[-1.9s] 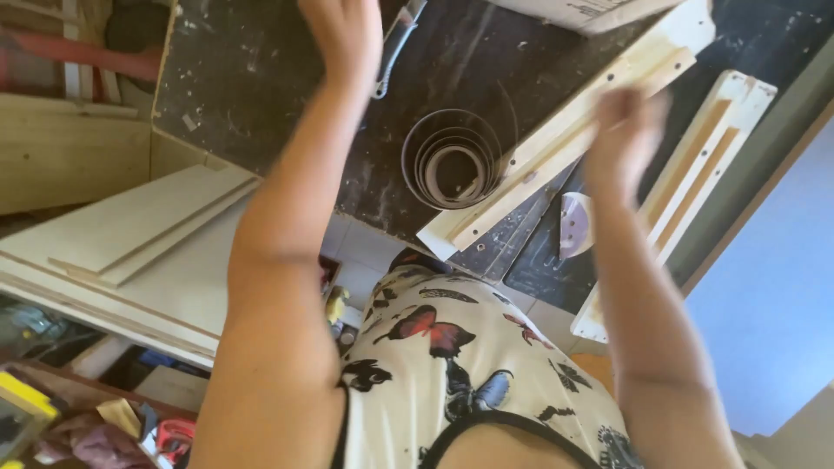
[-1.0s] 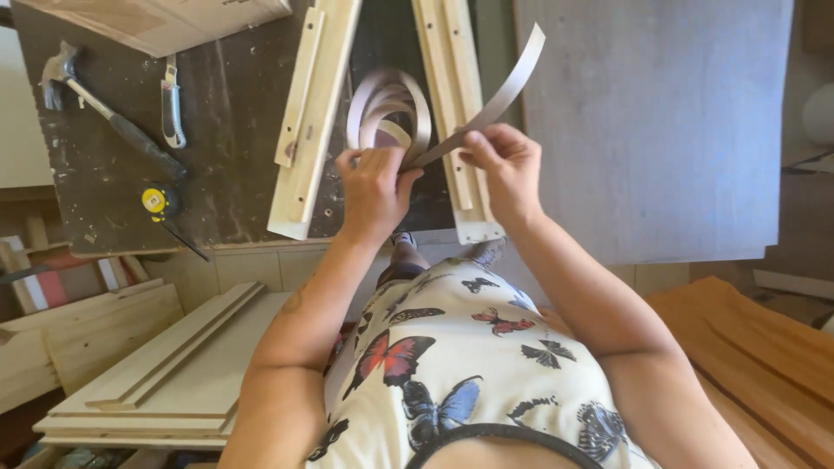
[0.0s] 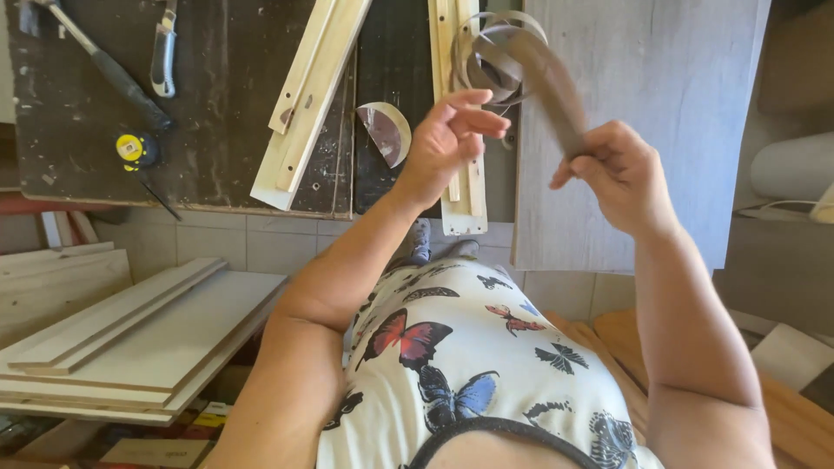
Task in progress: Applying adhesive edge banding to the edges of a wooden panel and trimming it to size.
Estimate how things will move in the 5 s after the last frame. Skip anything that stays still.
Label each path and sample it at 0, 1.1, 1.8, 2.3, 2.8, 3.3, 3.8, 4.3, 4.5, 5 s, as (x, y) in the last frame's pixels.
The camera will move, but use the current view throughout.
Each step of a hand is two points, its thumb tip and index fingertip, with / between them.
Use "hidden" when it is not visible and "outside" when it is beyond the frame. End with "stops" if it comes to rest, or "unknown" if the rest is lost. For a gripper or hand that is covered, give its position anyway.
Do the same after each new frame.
coiled roll of wood-grain edge banding: (498, 60) (559, 97) (504, 93) (478, 90) (476, 93) (464, 68) (472, 67) (505, 105) (488, 103) (502, 130)
grey snap-off utility knife: (164, 50) hidden hidden hidden hidden hidden (210, 92) (515, 213) (518, 212) (526, 200)
small piece of masking tape: hidden hidden (336, 213) (320, 205) (319, 220) stops
left hand: (490, 142)/(499, 114) (606, 217)/(609, 224) (337, 204)/(326, 194) (325, 200)/(309, 206) (248, 178)/(257, 195) (196, 71)/(173, 61) (230, 104)/(204, 83) (506, 242)/(504, 223) (507, 226)/(491, 216) (512, 217)/(492, 209)
right hand: (571, 165)/(571, 164) (601, 228)/(603, 228) (609, 218)/(600, 221) (585, 232)/(577, 237) (584, 226)/(578, 220) (531, 270)/(527, 270) (513, 265)/(518, 267) (586, 240)/(592, 234) (649, 235)/(653, 234) (703, 219)/(709, 218)

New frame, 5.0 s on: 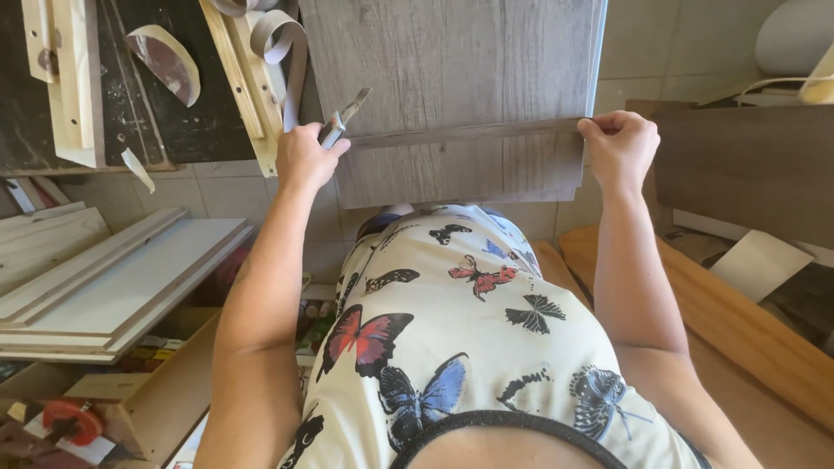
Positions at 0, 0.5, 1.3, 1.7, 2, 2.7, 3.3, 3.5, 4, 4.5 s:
coiled roll of wood-grain edge banding: (276, 36) (286, 38) (303, 55) (291, 32) (288, 31) (285, 31) (284, 32) (293, 36) (299, 49) (304, 47)
grey snap-off utility knife: (338, 124) (336, 124) (348, 128) (347, 124) (342, 126) (340, 128) (344, 126) (351, 126) (353, 127) (327, 161)
left hand: (346, 144)/(329, 135) (343, 147)/(325, 135) (350, 148)/(343, 143) (348, 149)/(339, 139) (344, 150)/(332, 138) (343, 149)/(329, 135) (345, 148)/(332, 135) (347, 148)/(335, 137) (340, 152)/(341, 141) (327, 175)/(315, 177)
right hand: (582, 122)/(588, 120) (583, 115)/(594, 114) (585, 114)/(595, 121) (598, 111)/(609, 111) (594, 113)/(604, 113) (588, 118)/(604, 114) (491, 143)/(476, 135) (444, 148)/(438, 143) (370, 158)/(362, 158) (362, 157)/(364, 157)

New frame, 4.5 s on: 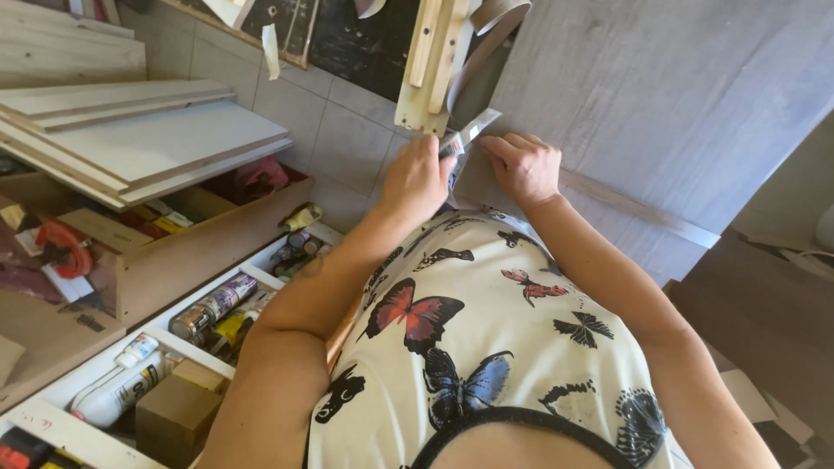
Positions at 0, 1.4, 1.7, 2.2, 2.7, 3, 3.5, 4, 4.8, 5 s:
coiled roll of wood-grain edge banding: (495, 18) (504, 4) (503, 2) (483, 27) (497, 34) (503, 13) (499, 35) (497, 44) (497, 31) (500, 32)
grey snap-off utility knife: (461, 138) (457, 114) (453, 112) (454, 115) (462, 118) (456, 113) (467, 115) (477, 113) (463, 163) (465, 160)
left hand: (457, 151)/(440, 146) (464, 136)/(456, 120) (463, 134)/(455, 123) (459, 135)/(451, 127) (468, 142)/(464, 138) (460, 140)/(454, 132) (468, 142)/(458, 133) (471, 142)/(463, 130) (463, 184)/(452, 178) (464, 181)/(451, 176)
right hand: (484, 147)/(486, 148) (682, 218)/(708, 228) (684, 216)/(704, 227) (682, 218)/(699, 225) (691, 219)/(708, 228) (688, 224)/(717, 231) (651, 209)/(648, 208) (508, 161)/(500, 162) (494, 155)/(477, 150) (493, 154)/(478, 151)

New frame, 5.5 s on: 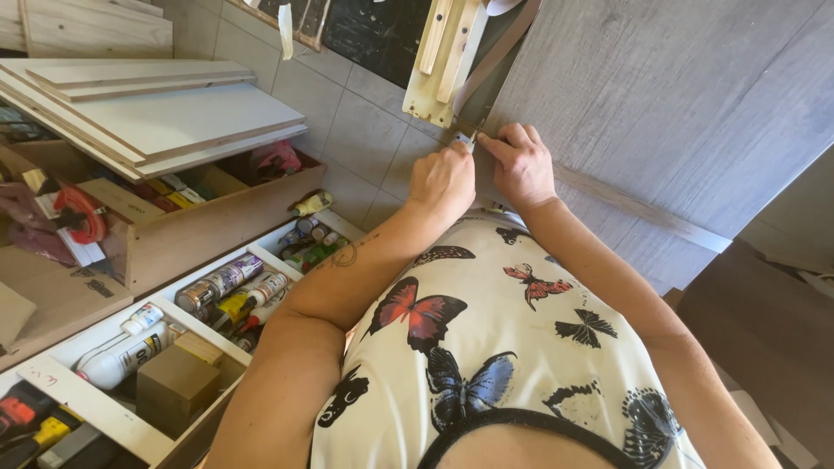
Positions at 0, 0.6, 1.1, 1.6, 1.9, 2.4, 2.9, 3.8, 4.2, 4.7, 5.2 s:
coiled roll of wood-grain edge banding: (513, 16) (514, 11) (515, 13) (514, 15) outside outside outside outside outside outside outside
grey snap-off utility knife: (469, 143) (474, 140) (473, 141) (469, 145) (462, 154) outside stops
short strip of wood-grain edge banding: hidden hidden hidden hidden (612, 198) (619, 178) (639, 161) (580, 126) (577, 124) (576, 145) (570, 132)
left hand: (464, 165)/(456, 163) (475, 147)/(463, 160) (472, 148)/(459, 157) (461, 154)/(455, 162) (448, 173)/(443, 177) (392, 12)/outside outside (496, 162)/(519, 125) (594, 106)/(610, 104) (575, 142)/(585, 142) (558, 131)/(568, 133)
right hand: (500, 147)/(482, 141) (497, 147)/(482, 143) (498, 149)/(483, 144) (500, 150)/(481, 143) (503, 150)/(484, 144) (491, 145)/(490, 133) (549, 98)/(550, 89) (637, 82)/(655, 76) (621, 109)/(623, 101) (665, 127)/(644, 135) (639, 117)/(653, 104)

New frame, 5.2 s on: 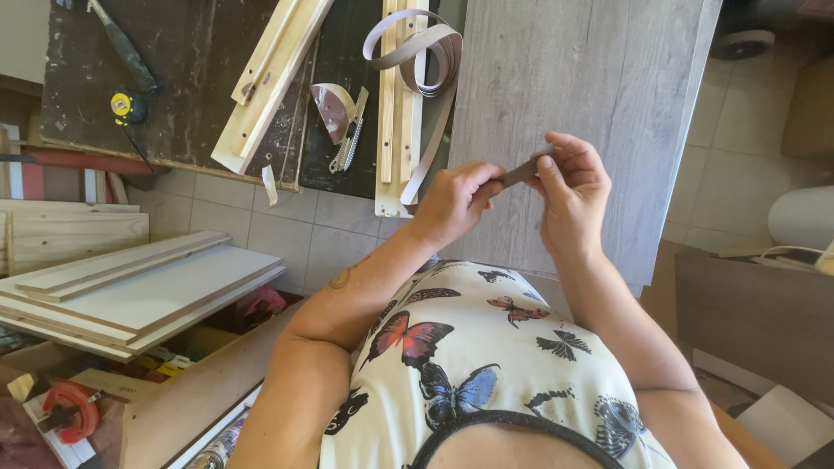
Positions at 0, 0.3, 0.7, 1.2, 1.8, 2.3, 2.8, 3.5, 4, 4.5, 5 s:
coiled roll of wood-grain edge banding: (420, 55) (421, 57) (421, 60) (428, 76) (417, 68) (422, 64) (424, 67) (432, 127) (439, 124) (455, 120) (459, 133)
short strip of wood-grain edge banding: (508, 179) (505, 180) (506, 184) (563, 193) (561, 208) (561, 211) (562, 211) (558, 210) (568, 210) (565, 211) (577, 217)
left hand: (500, 181)/(507, 180) (500, 181)/(508, 181) (496, 184)/(502, 184) (461, 192)/(462, 191) (468, 196)/(469, 195) (464, 198)/(467, 196) (462, 199)/(468, 196) (466, 199)/(461, 203) (469, 194)/(477, 195) (463, 191)/(469, 195) (453, 200)/(461, 203)
right hand: (547, 154)/(552, 144) (548, 157)/(552, 152) (559, 159)/(564, 151) (680, 194)/(682, 189) (667, 224)/(683, 210) (661, 226)/(674, 216) (663, 225)/(670, 218) (589, 199)/(589, 190) (488, 207)/(483, 201) (470, 205)/(475, 201) (471, 212)/(471, 207)

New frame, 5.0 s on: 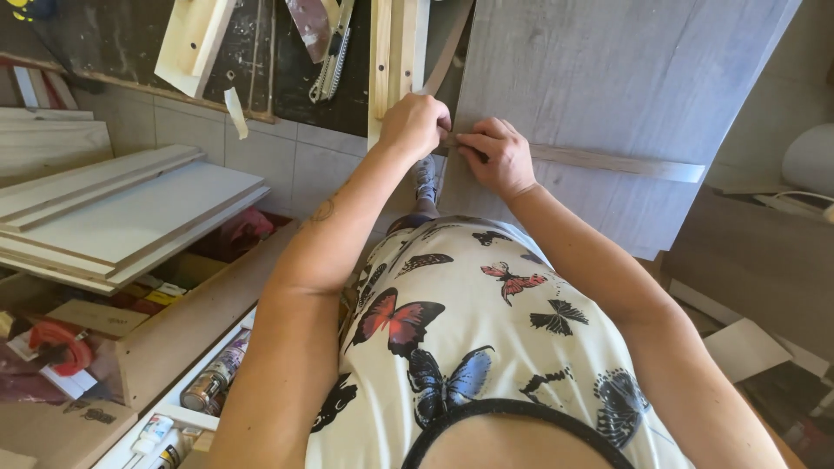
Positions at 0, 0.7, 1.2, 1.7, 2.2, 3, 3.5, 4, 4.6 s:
coiled roll of wood-grain edge banding: (451, 42) outside outside (418, 41) (419, 35) stops
grey snap-off utility knife: (332, 57) (332, 57) (332, 57) (332, 57) (322, 41) (420, 99) (408, 127) (412, 141) (419, 137)
short strip of wood-grain edge banding: (580, 158) (542, 150) (525, 147) (563, 144) (545, 141) (555, 142) (558, 141) stops
left hand: (441, 129)/(449, 134) (632, 183)/(646, 161) (614, 164)/(619, 159) (339, 70)/(343, 65) (332, 65)/(307, 52) (419, 124)/(412, 126) (404, 148)/(399, 128) (417, 167)/(409, 138) (418, 162)/(413, 132)
right hand: (460, 145)/(460, 139) (428, 138)/(430, 134) (420, 140)/(425, 141) (433, 130)/(434, 134) (433, 128)/(429, 125) (435, 128)/(436, 127) stops

